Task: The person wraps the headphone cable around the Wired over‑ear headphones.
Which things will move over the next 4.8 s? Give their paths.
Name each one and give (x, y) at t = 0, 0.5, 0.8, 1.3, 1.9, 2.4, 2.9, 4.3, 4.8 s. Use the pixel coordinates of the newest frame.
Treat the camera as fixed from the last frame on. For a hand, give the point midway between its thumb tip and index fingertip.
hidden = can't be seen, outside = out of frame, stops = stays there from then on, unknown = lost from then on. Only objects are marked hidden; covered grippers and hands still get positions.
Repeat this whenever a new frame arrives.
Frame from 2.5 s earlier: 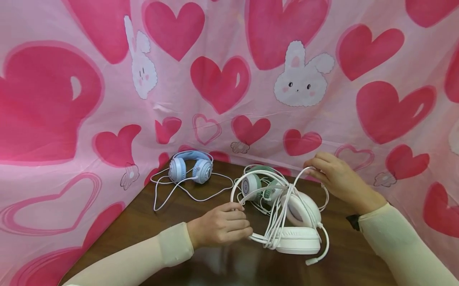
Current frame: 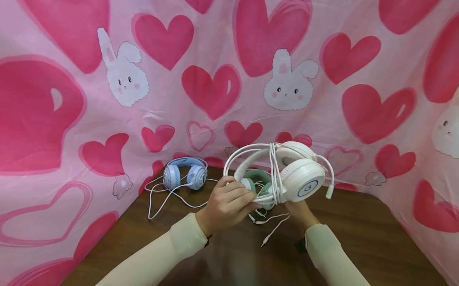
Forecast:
white over-ear headphones: (281, 172) (272, 162) (266, 157) (258, 153) (255, 156) (251, 159) (250, 164) (271, 204) (281, 222)
left hand: (260, 204) (261, 191) (258, 186) (253, 179) (251, 179) (247, 179) (244, 184) (255, 224) (254, 233)

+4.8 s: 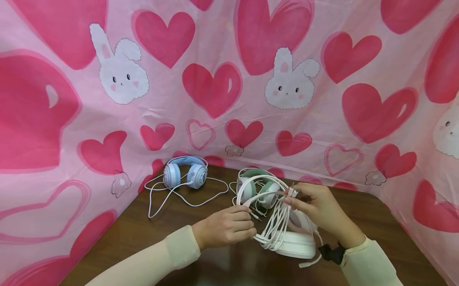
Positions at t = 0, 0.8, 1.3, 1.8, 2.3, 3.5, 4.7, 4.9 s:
white over-ear headphones: (281, 222) (280, 225) (282, 229) (281, 232) (280, 231) (282, 229) (315, 220) (319, 218)
left hand: (254, 233) (247, 233) (248, 235) (246, 235) (243, 228) (249, 216) (235, 189) (236, 186)
right hand: (287, 201) (290, 205) (289, 205) (288, 202) (286, 211) (294, 214) (329, 211) (335, 211)

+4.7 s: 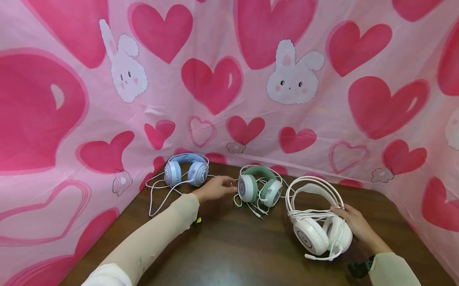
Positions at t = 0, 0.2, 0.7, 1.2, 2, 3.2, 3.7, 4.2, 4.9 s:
white over-ear headphones: (319, 218) (323, 217) (335, 210) (344, 208) (345, 206) hidden (342, 207) (342, 207) (337, 204)
green and white over-ear headphones: (260, 187) (260, 187) (260, 187) (260, 187) (260, 186) (259, 188) (258, 191) (259, 195) (255, 199)
left hand: (236, 187) (237, 184) (240, 180) (241, 179) (243, 181) (239, 180) (238, 190) (238, 198) (233, 201)
right hand: (334, 210) (339, 209) (352, 207) (358, 211) (360, 207) unknown

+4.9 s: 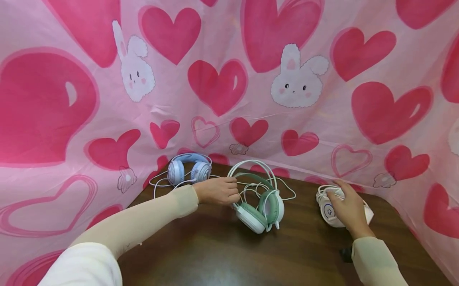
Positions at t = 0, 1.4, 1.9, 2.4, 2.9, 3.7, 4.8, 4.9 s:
green and white over-ear headphones: (258, 199) (263, 203) (271, 212) (274, 217) (279, 223) (290, 217) (290, 182) (290, 182)
left hand: (235, 201) (232, 209) (239, 221) (239, 223) (239, 226) (246, 225) (256, 204) (256, 203)
right hand: (334, 186) (286, 193) (291, 194) (292, 197) (297, 192) (293, 193) (273, 198) (272, 199)

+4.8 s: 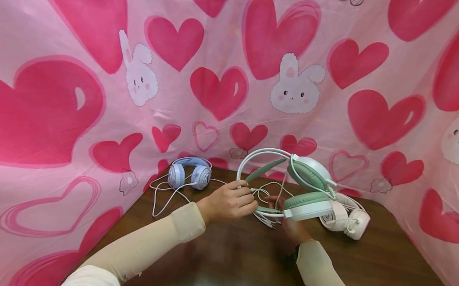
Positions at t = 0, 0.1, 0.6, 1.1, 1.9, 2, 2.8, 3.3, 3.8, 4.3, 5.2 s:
green and white over-ear headphones: (288, 185) (288, 185) (281, 174) (274, 171) (262, 163) (259, 163) (252, 174) (254, 184) (253, 198) (258, 214) (268, 235)
left hand: (255, 206) (255, 205) (255, 197) (252, 191) (243, 182) (242, 182) (234, 193) (233, 202) (229, 214) (230, 229) (231, 245)
right hand: (272, 201) (271, 202) (266, 207) (263, 212) (262, 223) (263, 224) (272, 235) (281, 223) (289, 215) (296, 207) (293, 192)

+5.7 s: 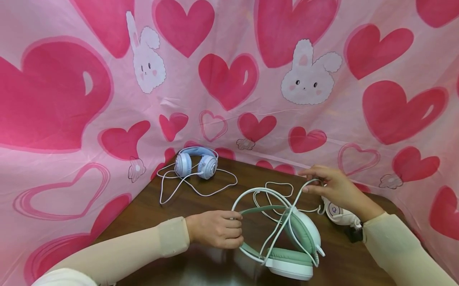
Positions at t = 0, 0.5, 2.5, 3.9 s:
green and white over-ear headphones: (281, 235) (286, 235) (297, 179) (269, 163)
left hand: (240, 241) (245, 241) (265, 203) (250, 184)
right hand: (303, 185) (304, 184) (267, 207) (262, 220)

